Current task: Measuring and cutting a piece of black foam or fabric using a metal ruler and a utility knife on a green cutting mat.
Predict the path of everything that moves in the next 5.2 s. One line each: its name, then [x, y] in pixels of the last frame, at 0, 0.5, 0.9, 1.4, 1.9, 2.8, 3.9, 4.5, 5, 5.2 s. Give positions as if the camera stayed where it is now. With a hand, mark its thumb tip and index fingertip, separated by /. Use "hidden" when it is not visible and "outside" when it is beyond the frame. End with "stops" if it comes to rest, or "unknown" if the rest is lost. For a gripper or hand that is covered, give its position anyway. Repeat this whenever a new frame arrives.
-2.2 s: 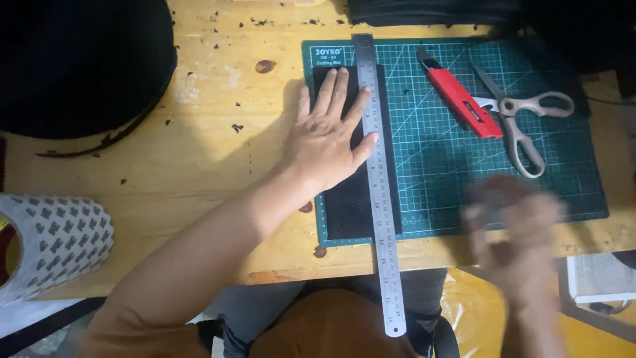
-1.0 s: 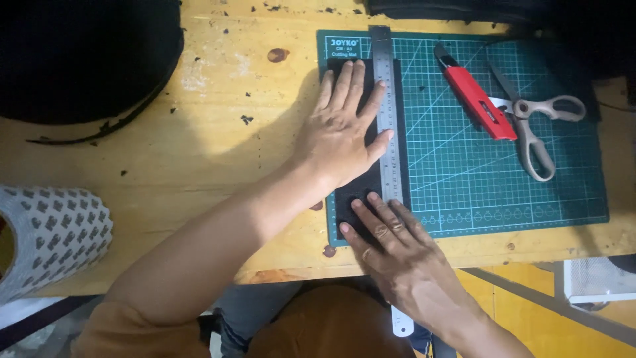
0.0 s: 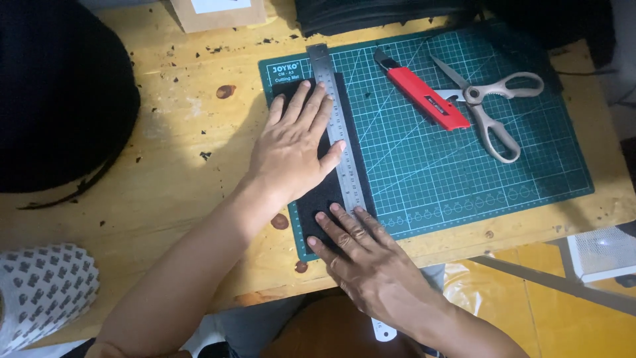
left hand: [344, 140]/[331, 95] [345, 140]/[335, 96] [346, 140]/[334, 96] [345, 140]/[335, 96] [346, 139]/[336, 94] [346, 140]/[335, 95] [348, 141]/[336, 94] [362, 164]/[344, 115] [365, 184]/[338, 124] [359, 186]/[340, 123]
right hand: [332, 271]/[308, 241] [328, 315]/[314, 276] [356, 348]/[346, 310] [355, 336]/[346, 302] [353, 330]/[347, 303] [375, 328]/[363, 297] [350, 248]/[346, 211] [344, 250]/[345, 209] [355, 241]/[342, 209] [355, 243]/[342, 208]

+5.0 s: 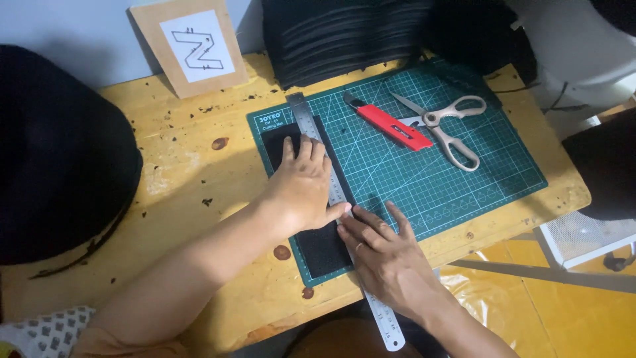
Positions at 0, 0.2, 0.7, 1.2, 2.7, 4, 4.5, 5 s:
red utility knife: [391, 124] [391, 124] [391, 124] [391, 124] [351, 150] [334, 148] stops
left hand: [354, 206]/[322, 158] [349, 209]/[323, 157] [345, 214]/[323, 156] stops
right hand: [353, 259]/[337, 231] [353, 261]/[337, 230] [354, 255]/[338, 226] [358, 256]/[338, 224] [360, 167]/[353, 150] [334, 160]/[332, 135] [333, 159]/[332, 128] [330, 161]/[326, 131]

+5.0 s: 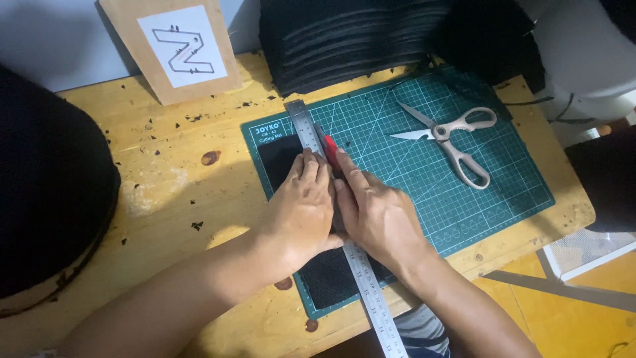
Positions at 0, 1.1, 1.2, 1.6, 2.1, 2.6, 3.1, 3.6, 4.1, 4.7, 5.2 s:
red utility knife: [338, 166] [339, 167] [338, 168] [339, 167] [339, 168] [342, 175] [348, 186] [352, 195] [355, 204] [367, 232] [371, 247]
right hand: [338, 186]/[333, 151] [343, 187]/[337, 148] [341, 188]/[335, 148] [341, 193]/[335, 151] [342, 195]/[335, 156] [348, 203]/[340, 163] [350, 217]/[344, 175] [354, 226]/[346, 184] [348, 236]/[353, 195] [358, 266]/[364, 223] [365, 281]/[368, 238]

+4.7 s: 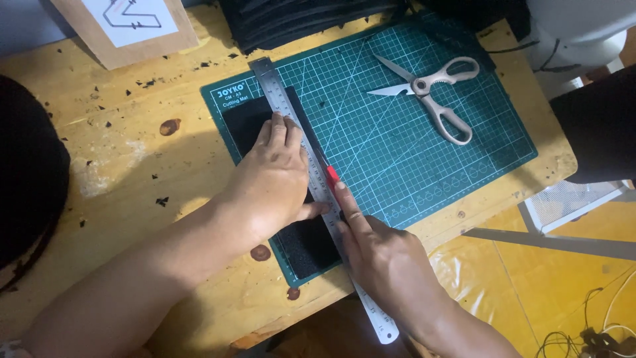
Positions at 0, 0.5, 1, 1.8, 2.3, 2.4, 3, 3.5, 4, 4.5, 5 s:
red utility knife: [343, 196] [349, 211] [356, 225] [368, 247] [376, 262] [377, 266] [386, 287] [394, 303] [463, 218] [432, 132] [438, 139]
left hand: [332, 208]/[297, 139] [328, 211]/[295, 142] [328, 210]/[296, 140] [329, 212]/[293, 141] [329, 212]/[294, 144] [330, 212]/[292, 145] [326, 211]/[294, 141] [327, 210]/[298, 137] [329, 211]/[298, 141] [319, 188]/[288, 134] [296, 194]/[235, 125]
right hand: [335, 232]/[339, 186] [343, 246]/[344, 202] [352, 261]/[354, 216] [362, 285]/[362, 240] [370, 303]/[370, 254] [374, 308]/[375, 260] [382, 325]/[383, 283] [391, 338]/[393, 299] [464, 263]/[477, 223] [429, 167]/[419, 137] [358, 200]/[351, 174]

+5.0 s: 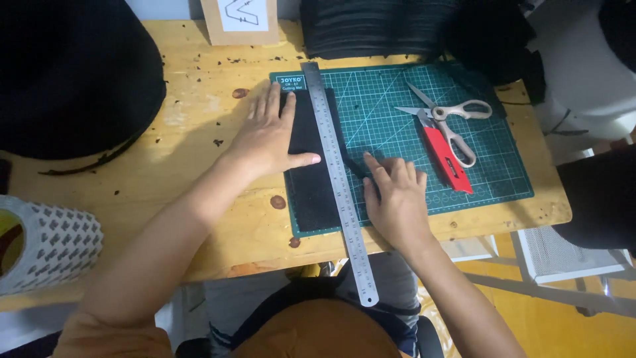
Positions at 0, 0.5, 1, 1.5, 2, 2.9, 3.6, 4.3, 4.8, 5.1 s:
metal ruler: [338, 179] [339, 178] [349, 160] [377, 151] stops
black rectangular fabric piece: [318, 159] [317, 155] [316, 145] [281, 137] [289, 134] [303, 133] [309, 162] [305, 172] [308, 133] [300, 135]
left hand: [321, 160]/[290, 99] [306, 133]/[282, 97] [288, 112]/[261, 81] [253, 91]/[256, 83] [260, 91]/[261, 85] [271, 98]/[264, 84] [298, 131]/[296, 120] [298, 136]/[295, 133] [291, 111]/[290, 104] [286, 103]/[286, 96]
right hand: [368, 181]/[367, 159] [329, 168]/[343, 148] [341, 165]/[358, 152] [369, 151]/[379, 145] [324, 121]/[325, 111] [318, 124]/[332, 109] [303, 138]/[312, 124] [302, 140]/[306, 140] [333, 115]/[325, 119] [331, 125]/[332, 123]

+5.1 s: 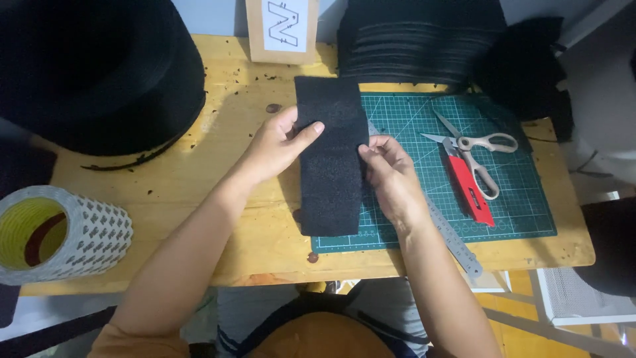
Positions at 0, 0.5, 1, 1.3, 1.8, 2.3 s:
black rectangular fabric piece: [331, 155] [335, 158] [330, 163] [331, 165] [333, 165] [334, 171]
left hand: [321, 125]/[320, 117] [320, 131]/[319, 125] [329, 137]/[322, 112] [338, 144]/[334, 126] [335, 141]/[331, 124] [333, 154]/[297, 99]
right hand: [363, 149]/[363, 147] [367, 145]/[367, 139] [364, 156]/[370, 142] [356, 159]/[361, 148] [369, 167]/[377, 137] [370, 170]/[370, 171]

